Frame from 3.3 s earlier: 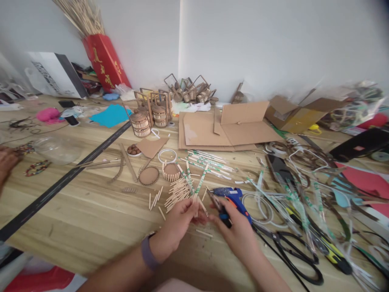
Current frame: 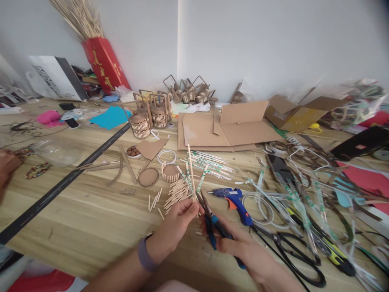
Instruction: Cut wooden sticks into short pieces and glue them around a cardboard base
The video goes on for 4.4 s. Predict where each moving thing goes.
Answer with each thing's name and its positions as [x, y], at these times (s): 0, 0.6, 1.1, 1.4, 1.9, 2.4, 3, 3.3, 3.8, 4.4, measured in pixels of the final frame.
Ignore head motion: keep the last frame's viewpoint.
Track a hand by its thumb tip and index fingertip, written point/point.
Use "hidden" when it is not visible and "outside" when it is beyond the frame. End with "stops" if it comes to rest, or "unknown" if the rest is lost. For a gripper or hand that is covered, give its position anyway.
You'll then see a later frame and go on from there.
blue-handled pliers: [209, 221] [219, 226] [219, 229] [219, 229] [219, 230] [217, 227] [216, 226] [217, 220] [227, 216] [217, 216]
long wooden stick: [192, 178] [215, 196] [221, 201] [222, 202] [223, 203] [222, 201] [222, 201] [211, 182] [210, 186] [238, 211]
short wooden stick: [197, 208] [204, 218] [206, 222] [207, 223] [206, 221] hidden hidden hidden hidden hidden
left hand: [201, 202]/[201, 214] [213, 220]/[217, 233] [215, 225]/[220, 240] [216, 226]/[220, 242] [210, 224]/[207, 236] [209, 218]/[208, 237] [209, 218]/[201, 234] [202, 205]/[201, 220] [200, 205]/[202, 217] [198, 223]/[200, 227]
right hand: [218, 247]/[201, 220] [229, 251]/[208, 229] [232, 255]/[212, 238] [231, 255]/[213, 241] [226, 251]/[213, 243] [226, 251]/[208, 233] [222, 248]/[206, 232] [214, 230]/[207, 220] [220, 217]/[216, 206] [215, 216]/[215, 217]

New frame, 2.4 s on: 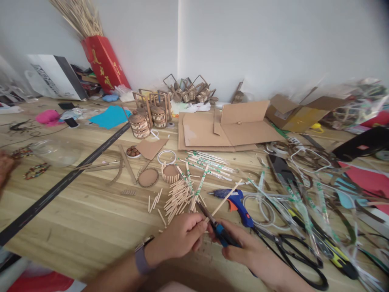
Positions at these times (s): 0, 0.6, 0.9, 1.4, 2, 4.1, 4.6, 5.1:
blue-handled pliers: [218, 229] [217, 228] [218, 221] [228, 217] [217, 218] [209, 230] [209, 217] [224, 219]
long wooden stick: [223, 203] [222, 202] [212, 183] [211, 187] [239, 212] [223, 202] [198, 193] [202, 197]
left hand: [210, 220]/[208, 239] [209, 220]/[202, 236] [202, 207]/[201, 222] [200, 207]/[202, 218] [198, 224]/[200, 229] unknown
right hand: [227, 254]/[209, 235] [223, 250]/[207, 234] [214, 232]/[207, 222] [221, 218]/[217, 208] [216, 217]/[216, 219] [218, 232]/[203, 213] [205, 224]/[205, 205] [217, 225]/[213, 219]

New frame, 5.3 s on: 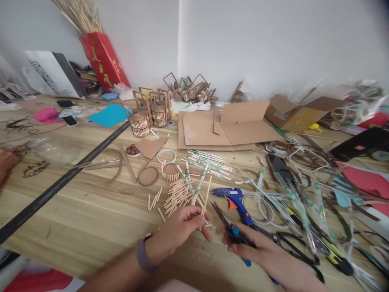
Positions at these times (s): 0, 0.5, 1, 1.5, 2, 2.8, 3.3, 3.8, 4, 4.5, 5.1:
blue-handled pliers: [232, 231] [221, 232] [220, 233] [220, 229] [220, 229] [222, 208] [218, 210] [221, 209] [240, 208] [216, 219] [217, 217]
long wooden stick: [206, 201] [217, 209] [219, 211] [219, 208] [220, 209] [209, 210] [216, 213] [224, 216] [227, 217] hidden hidden
short wooden stick: [202, 217] [207, 225] [208, 227] [207, 222] [207, 222] hidden hidden hidden hidden hidden hidden
left hand: [209, 216]/[210, 223] [214, 231]/[216, 242] [214, 232]/[220, 250] [210, 225]/[211, 231] [210, 221]/[209, 239] [203, 214]/[202, 226] [195, 220]/[197, 224] [200, 219]/[200, 228] [207, 212]/[203, 228] [214, 220]/[210, 233] [213, 217]/[209, 230]
right hand: [229, 245]/[224, 239] [220, 250]/[215, 245] [223, 252]/[218, 248] [218, 241]/[211, 237] [218, 241]/[212, 237] [221, 212]/[217, 204] [214, 212]/[216, 209] [215, 210]/[217, 211] [226, 210]/[228, 213] [215, 223]/[208, 199] [209, 222]/[208, 202]

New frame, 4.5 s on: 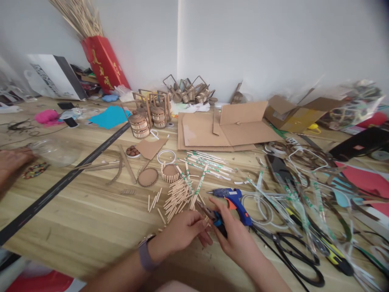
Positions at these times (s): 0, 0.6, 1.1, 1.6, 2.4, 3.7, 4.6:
blue-handled pliers: [216, 219] [217, 217] [208, 221] [236, 235] hidden [221, 230] [211, 217]
long wooden stick: hidden hidden [206, 204] [207, 209] [216, 219] [215, 211] hidden
short wooden stick: hidden hidden hidden [202, 216] [209, 226] [206, 218] hidden
left hand: [213, 220]/[209, 234] [212, 217]/[208, 230] [213, 216]/[215, 223] [211, 215]/[209, 225] [217, 231]/[218, 245] [208, 216]/[206, 231] [197, 221]/[201, 227]
right hand: [215, 224]/[207, 200] [208, 222]/[207, 203] [204, 225]/[204, 207] [232, 244]/[230, 244] unknown

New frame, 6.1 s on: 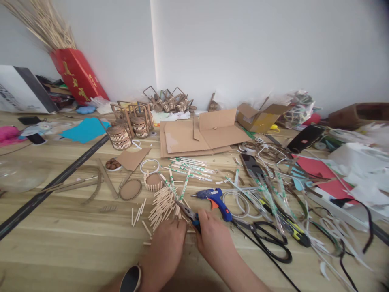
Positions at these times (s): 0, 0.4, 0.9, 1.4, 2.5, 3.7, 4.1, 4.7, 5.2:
blue-handled pliers: [193, 217] [191, 217] [206, 213] [196, 218] [211, 207] [207, 207] [208, 210] [205, 208] [205, 208]
left hand: [177, 229]/[184, 232] [176, 227]/[183, 232] [190, 217]/[183, 234] [192, 219]/[191, 227] [146, 241]/[154, 228] unknown
right hand: [202, 228]/[197, 224] [202, 227]/[195, 222] [198, 218]/[199, 222] [193, 222]/[190, 222] [200, 209]/[202, 210] [199, 210]/[200, 211] [198, 212]/[198, 212] [200, 211]/[198, 210] [200, 211]/[199, 209]

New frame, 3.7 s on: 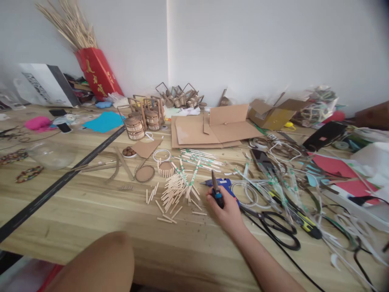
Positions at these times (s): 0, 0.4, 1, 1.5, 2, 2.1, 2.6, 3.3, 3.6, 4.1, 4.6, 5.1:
blue-handled pliers: [217, 193] [218, 195] [215, 195] [215, 194] [224, 192] [227, 192] [227, 190] [221, 191] [220, 192] [220, 192] [233, 190] [237, 185]
chopsticks in green-printed wrapper: [193, 180] [193, 180] [193, 180] [192, 173] [217, 187] [218, 188] [218, 190] [214, 196] [214, 196] [213, 193] [234, 198] [237, 195]
chopsticks in green-printed wrapper: [183, 172] [183, 172] [183, 172] [183, 172] [183, 172] [183, 172] [185, 170] [194, 164] [194, 166] [196, 167] [229, 196] [232, 191]
chopsticks in green-printed wrapper: [179, 173] [179, 173] [179, 173] [179, 173] [179, 173] [179, 173] [182, 173] [190, 166] [191, 166] [193, 167] [226, 196] [230, 193]
right hand: [210, 195]/[210, 196] [208, 196]/[208, 197] [210, 197]/[208, 196] [210, 197]/[209, 195] [212, 191]/[214, 196] [214, 189]/[217, 195] [213, 188]/[217, 194] [210, 193]/[212, 193] [209, 194]/[212, 198] [209, 191]/[211, 196] [222, 189]/[227, 196] [225, 182]/[232, 193]

